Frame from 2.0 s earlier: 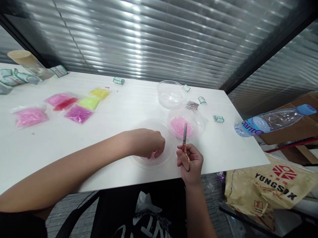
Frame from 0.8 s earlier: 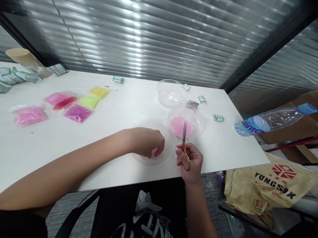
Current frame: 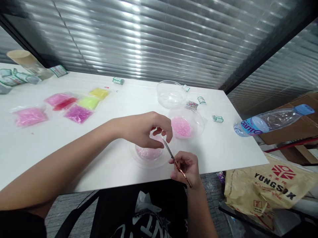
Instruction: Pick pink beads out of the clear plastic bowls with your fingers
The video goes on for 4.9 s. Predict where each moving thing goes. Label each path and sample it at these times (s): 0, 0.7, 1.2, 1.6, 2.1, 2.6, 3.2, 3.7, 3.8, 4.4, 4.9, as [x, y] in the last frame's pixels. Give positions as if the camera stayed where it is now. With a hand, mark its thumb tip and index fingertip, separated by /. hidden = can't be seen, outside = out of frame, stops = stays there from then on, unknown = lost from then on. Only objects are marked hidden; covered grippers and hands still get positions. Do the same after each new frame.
small scissors with rose-gold handles: [176, 163] [176, 164] [185, 150] [187, 144] [187, 143] [187, 143] [188, 144] [186, 148] [182, 156] [178, 161] [178, 160]
left hand: [160, 146]/[169, 146] [164, 152]/[171, 153] [156, 132]/[166, 127] [142, 145]/[148, 152] [143, 139]/[148, 146] [141, 135]/[151, 140] [145, 146]/[150, 153] [157, 132]/[158, 136] [159, 130]/[165, 128] [169, 143]/[189, 129] [169, 143]/[188, 125]
right hand: [167, 176]/[172, 168] [168, 176]/[171, 167] [178, 158]/[178, 156] [182, 145]/[181, 149] [182, 143]/[182, 148] [183, 144]/[182, 148] [183, 144]/[182, 148] [180, 154]/[179, 153] [176, 165]/[176, 160] [171, 171]/[174, 165] [170, 170]/[175, 164]

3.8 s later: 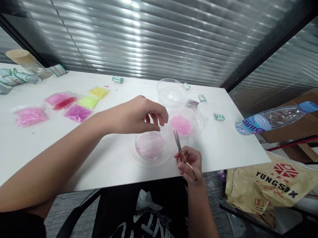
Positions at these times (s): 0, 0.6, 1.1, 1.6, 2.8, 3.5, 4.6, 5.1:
small scissors with rose-gold handles: [182, 155] [178, 160] [178, 158] [186, 143] [188, 141] [179, 155] [177, 158] [178, 154]
left hand: [159, 128]/[165, 127] [169, 142]/[189, 127] [169, 142]/[188, 124] [145, 139]/[150, 145] [157, 137]/[160, 144] [164, 129]/[172, 130] [168, 145]/[175, 147] [166, 137]/[178, 133]
right hand: [176, 163]/[176, 159] [171, 170]/[174, 164] [170, 169]/[175, 163] [181, 145]/[180, 148] [184, 141]/[183, 148] [171, 165]/[174, 159] [169, 167]/[174, 162] [169, 163]/[174, 158]

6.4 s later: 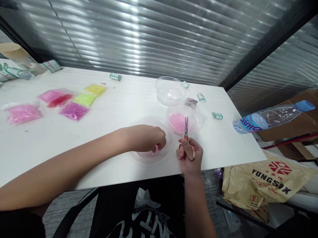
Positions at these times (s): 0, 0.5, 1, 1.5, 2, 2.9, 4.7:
small scissors with rose-gold handles: [186, 139] [182, 145] [177, 155] [177, 155] [186, 140] [187, 139] [187, 142]
left hand: [152, 147]/[156, 152] [163, 128]/[166, 129] [167, 136]/[172, 138] [168, 140]/[173, 143] [147, 121]/[149, 115] [149, 117]/[150, 109] [145, 130]/[148, 137]
right hand: [181, 138]/[181, 144] [177, 152]/[177, 151] [169, 165]/[173, 159] [168, 164]/[174, 160] [181, 141]/[180, 146] [183, 138]/[182, 145] [181, 143]/[180, 145]

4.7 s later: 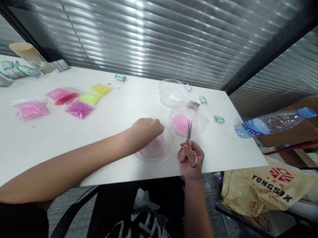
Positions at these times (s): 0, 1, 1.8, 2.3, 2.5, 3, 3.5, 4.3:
small scissors with rose-gold handles: [189, 143] [180, 158] [188, 144] [190, 141] [191, 141] [190, 140] [182, 152] [178, 157]
left hand: [147, 130]/[151, 137] [171, 142]/[175, 145] [154, 120]/[157, 124] [151, 126]/[150, 133] [151, 127]/[151, 134] [163, 119]/[164, 123] [171, 127]/[175, 126] [169, 144]/[177, 145]
right hand: [183, 144]/[182, 146] [173, 169]/[174, 161] [183, 146]/[181, 148] [188, 140]/[184, 144] [189, 140]/[184, 144] [186, 140]/[184, 146] [176, 160]/[176, 156] [170, 168]/[174, 160]

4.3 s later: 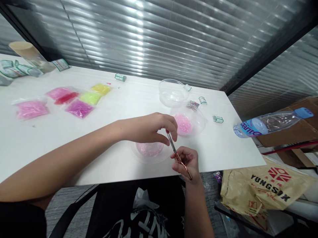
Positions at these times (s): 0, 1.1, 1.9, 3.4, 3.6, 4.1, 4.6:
small scissors with rose-gold handles: [177, 156] [189, 140] [189, 139] [176, 155] [176, 156] [176, 154] [184, 144]
left hand: [169, 144]/[177, 144] [143, 124]/[150, 131] [143, 125]/[146, 131] [167, 141]/[171, 143] [168, 142]/[171, 143] [169, 141]/[172, 142] [154, 123]/[164, 117]
right hand: [169, 167]/[173, 159] [187, 138]/[183, 144] [187, 138]/[183, 144] [168, 165]/[173, 160] [168, 167]/[173, 160] [167, 166]/[173, 159] [178, 149]/[179, 149]

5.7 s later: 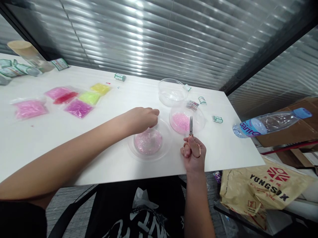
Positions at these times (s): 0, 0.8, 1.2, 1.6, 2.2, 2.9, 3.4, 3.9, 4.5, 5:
small scissors with rose-gold handles: [191, 138] [186, 142] [184, 148] [185, 156] [183, 158] [181, 157] [180, 157] [184, 145] [188, 138] [188, 138]
left hand: [144, 123]/[147, 129] [174, 125]/[180, 119] [173, 132]/[178, 127] [172, 134]/[179, 128] [171, 138]/[177, 136] [173, 144]/[180, 144] [174, 147]/[180, 146] [163, 120]/[169, 115] [139, 125]/[144, 129] [138, 122]/[143, 129]
right hand: [189, 136]/[185, 142] [179, 147]/[180, 147] [178, 158]/[178, 153] [180, 171]/[178, 159] [180, 176]/[175, 161] [178, 173]/[173, 162] [176, 172]/[173, 162] [179, 154]/[178, 152] [184, 137]/[184, 144] [184, 137]/[184, 144]

